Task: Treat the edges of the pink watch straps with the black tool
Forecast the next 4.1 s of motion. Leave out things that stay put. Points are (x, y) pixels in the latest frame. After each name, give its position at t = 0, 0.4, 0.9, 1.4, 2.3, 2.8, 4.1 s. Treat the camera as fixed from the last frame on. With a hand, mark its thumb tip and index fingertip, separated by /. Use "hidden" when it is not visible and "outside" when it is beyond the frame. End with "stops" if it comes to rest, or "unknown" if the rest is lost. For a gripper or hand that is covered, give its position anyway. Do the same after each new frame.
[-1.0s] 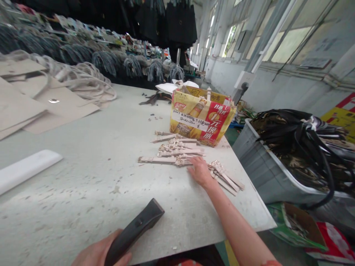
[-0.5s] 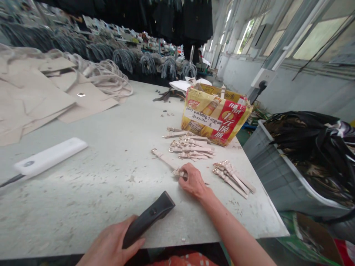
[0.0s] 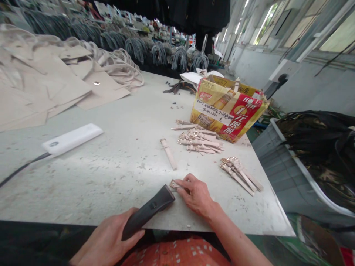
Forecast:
black handheld trimmer tool: (151, 209) (146, 215) (156, 209) (164, 203) stops
pink strap with buckle: (181, 188) (187, 197) (189, 199) (191, 197) (197, 195) (192, 198) (195, 197)
right hand: (177, 190)/(171, 186) (178, 200)/(174, 196) (180, 203)/(175, 198) (184, 204)/(180, 192) (188, 203)/(183, 204) (188, 202)/(185, 201) (191, 202)/(185, 198)

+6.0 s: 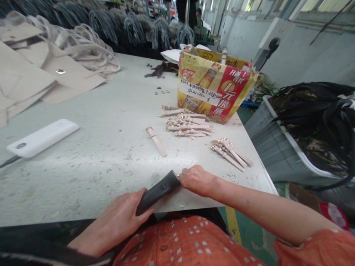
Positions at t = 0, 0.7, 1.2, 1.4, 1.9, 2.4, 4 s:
black handheld trimmer tool: (159, 191) (158, 191) (160, 191) (163, 189) (168, 178) (169, 182) (147, 199)
pink strap with buckle: (183, 177) (190, 180) (193, 181) (195, 182) (193, 181) (194, 181) (179, 185)
left hand: (148, 208)/(147, 209) (150, 209)/(147, 210) (151, 208)/(148, 208) (154, 205)/(150, 206) (161, 192)/(155, 192) (159, 197)/(155, 197) (140, 217)/(136, 217)
right hand: (186, 178)/(185, 185) (190, 180)/(189, 177) (187, 185)/(188, 182) (186, 185)/(187, 183) (187, 185)/(187, 184) (186, 185)/(186, 183) (178, 189)/(170, 188)

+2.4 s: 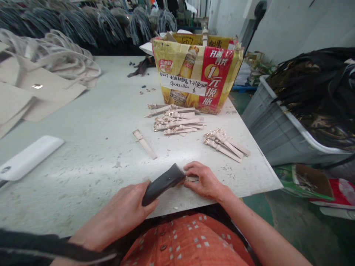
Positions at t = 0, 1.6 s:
black handheld trimmer tool: (164, 183) (143, 203)
pink strap with buckle: (191, 178) (176, 184)
left hand: (154, 200)/(152, 200) (136, 224)/(135, 223)
right hand: (183, 184)/(182, 182) (175, 188)/(167, 189)

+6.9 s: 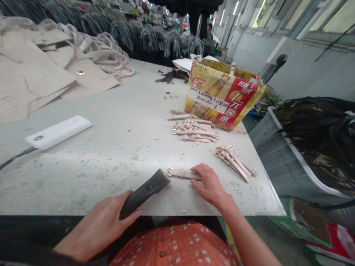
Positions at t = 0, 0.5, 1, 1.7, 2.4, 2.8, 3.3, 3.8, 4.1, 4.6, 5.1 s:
black handheld trimmer tool: (144, 192) (158, 183) (156, 185) (157, 184) (160, 186) (163, 176) (165, 179) (147, 181) (147, 192) (155, 190) (157, 186)
pink strap with buckle: (184, 174) (186, 176) (185, 177) (184, 176) (185, 177) (185, 176) (185, 173) (179, 179) (183, 183) (184, 182) (185, 181)
left hand: (139, 208)/(136, 208) (149, 198)/(146, 199) (145, 200)/(142, 201) (145, 197)/(143, 199) (146, 199)/(145, 198) (151, 191)/(149, 190) (151, 194)/(150, 194) (139, 199)/(134, 198) (138, 212)/(135, 211) (142, 207)/(142, 206) (145, 204)/(143, 203)
right hand: (194, 182)/(187, 174) (180, 181)/(177, 177) (181, 183)/(177, 177) (183, 183)/(177, 178) (185, 182)/(177, 176) (185, 180)/(177, 175) (183, 177)/(177, 176) (185, 180)/(180, 182) (184, 185)/(181, 189) (180, 183)/(178, 184) (182, 180)/(180, 185)

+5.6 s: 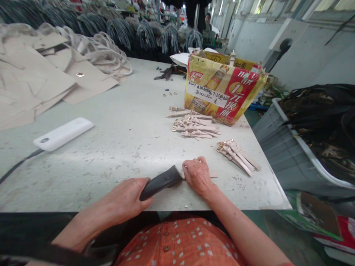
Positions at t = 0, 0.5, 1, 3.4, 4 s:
black handheld trimmer tool: (161, 182) (161, 181) (159, 181) hidden (165, 173)
right hand: (183, 167)/(182, 170) (192, 177)/(189, 176) (187, 180)/(182, 179) (194, 177)/(187, 170) (192, 178)/(188, 175)

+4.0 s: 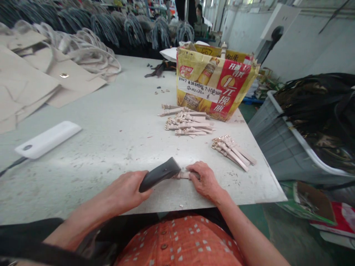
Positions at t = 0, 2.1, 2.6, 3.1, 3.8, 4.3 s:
black handheld trimmer tool: (160, 174) (135, 181) (137, 184) (151, 188) (155, 185) (154, 184)
pink strap with buckle: hidden (188, 130) (179, 156) (181, 175) (186, 176) (187, 176)
left hand: (149, 190)/(147, 189) (131, 194)/(129, 195) (133, 199)/(130, 199) (143, 205)/(140, 206) (143, 202)/(144, 201) (144, 201)/(144, 202)
right hand: (188, 176)/(184, 174) (176, 127)/(179, 118) (180, 158)/(175, 159) (180, 177)/(176, 178) (186, 179)/(177, 178) (179, 177)/(178, 180)

